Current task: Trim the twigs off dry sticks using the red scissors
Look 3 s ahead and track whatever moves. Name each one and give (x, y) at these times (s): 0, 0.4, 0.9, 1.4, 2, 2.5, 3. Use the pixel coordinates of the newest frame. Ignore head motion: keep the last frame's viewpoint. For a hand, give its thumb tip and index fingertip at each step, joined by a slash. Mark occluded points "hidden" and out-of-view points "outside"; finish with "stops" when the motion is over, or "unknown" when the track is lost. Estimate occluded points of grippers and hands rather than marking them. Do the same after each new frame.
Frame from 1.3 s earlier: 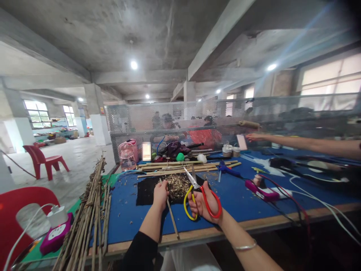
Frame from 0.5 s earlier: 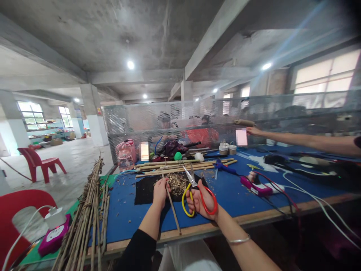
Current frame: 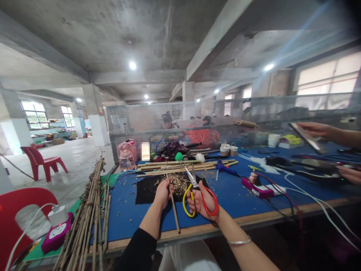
red and yellow handled scissors: (196, 188) (196, 189) (196, 189) (184, 184) (178, 182) (178, 185) (182, 188)
left hand: (170, 179)/(172, 179) (172, 180)/(172, 179) (174, 180)/(174, 180) (174, 180)/(174, 176) (175, 179)/(175, 176) (175, 180)/(174, 179) (177, 184)/(177, 184)
right hand: (200, 180)/(185, 192) (199, 180)/(186, 193) (199, 180)/(188, 195) (176, 186)/(181, 189) (170, 186)/(177, 186) (172, 188)/(176, 187) (174, 188)/(179, 193)

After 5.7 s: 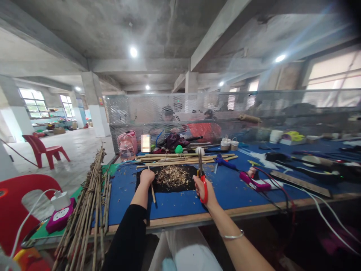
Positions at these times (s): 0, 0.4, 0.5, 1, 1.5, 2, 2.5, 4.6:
red and yellow handled scissors: (202, 178) (200, 180) (200, 180) (200, 180) (199, 178) (200, 179) (199, 178) (178, 173)
dry stick: hidden (153, 185) (153, 185) (148, 189) (157, 186) (160, 194) (165, 188) (171, 185)
right hand: (194, 176)/(196, 181) (192, 177)/(195, 183) (192, 177)/(195, 183) (191, 178)/(195, 183) (191, 178)/(195, 183) (192, 177)/(195, 183) (192, 177)/(195, 184) (171, 173)/(174, 180)

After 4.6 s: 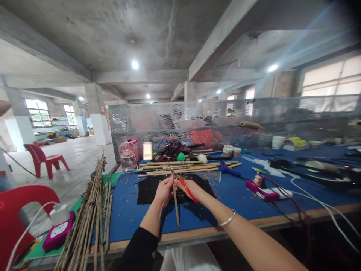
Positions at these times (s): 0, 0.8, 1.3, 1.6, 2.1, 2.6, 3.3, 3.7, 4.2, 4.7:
red and yellow handled scissors: (182, 183) (182, 185) (183, 185) (182, 186) (179, 184) (179, 186) (180, 187) (181, 186) (181, 185) (191, 180)
dry stick: (175, 196) (178, 199) (178, 200) (178, 200) (178, 199) (177, 198) (177, 200) (177, 199) (176, 198) (167, 195)
left hand: (175, 178)/(177, 178) (178, 181)/(181, 185) (176, 180)/(178, 182) (176, 179)/(178, 184) (175, 178)/(178, 183) (175, 178)/(176, 186) (176, 180)/(177, 186) (177, 179)/(178, 184) (176, 179)/(178, 181) (169, 175)/(170, 179)
right hand: (175, 182)/(178, 190) (174, 183)/(178, 193) (176, 184)/(181, 193) (174, 187)/(179, 194) (173, 188)/(180, 187) (172, 188)/(180, 191) (173, 188)/(182, 190) (175, 192)/(181, 188) (174, 191)/(180, 188) (184, 181)/(189, 184)

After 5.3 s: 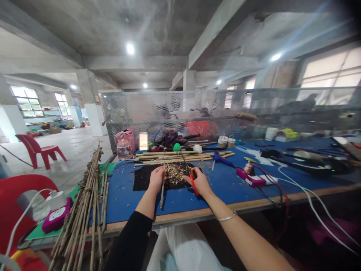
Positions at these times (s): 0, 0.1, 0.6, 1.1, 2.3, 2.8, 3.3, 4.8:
red and yellow handled scissors: (191, 174) (190, 175) (195, 163) (190, 166) (176, 172) stops
dry stick: (163, 183) (165, 183) (162, 182) (161, 180) (167, 180) (167, 181) (168, 183) (172, 185)
right hand: (184, 176)/(189, 173) (184, 176)/(190, 172) (190, 159)/(190, 163) (185, 163)/(186, 167) (174, 176)/(179, 171) (174, 175)/(179, 171) (173, 176)/(177, 172) (173, 172)/(178, 171)

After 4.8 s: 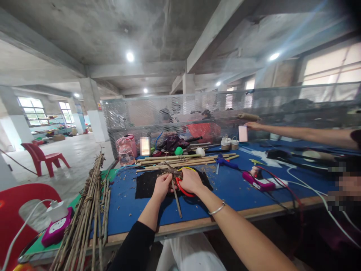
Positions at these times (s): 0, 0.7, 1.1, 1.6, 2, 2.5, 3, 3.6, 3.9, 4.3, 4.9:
right hand: (176, 178)/(181, 176) (175, 183)/(181, 182) (176, 182)/(181, 181) (176, 182)/(181, 182) (177, 181)/(182, 179) (173, 179)/(180, 178) (175, 179)/(181, 178) (175, 184)/(181, 184) (179, 180)/(180, 183) (171, 183)/(176, 181) (169, 183)/(175, 184)

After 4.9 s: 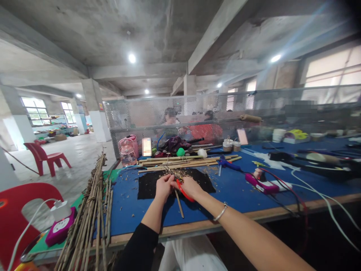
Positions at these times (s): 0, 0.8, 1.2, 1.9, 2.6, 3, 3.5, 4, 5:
red and yellow handled scissors: (179, 183) (181, 181) (181, 180) (179, 182) (182, 182) (182, 181) (187, 178) (179, 179) hidden
right hand: (172, 184)/(178, 185) (174, 182)/(182, 185) (173, 180)/(181, 186) (172, 182)/(176, 186) (174, 182)/(182, 186) (175, 182)/(182, 187) (180, 178)/(183, 182) (174, 183)/(179, 181) unknown

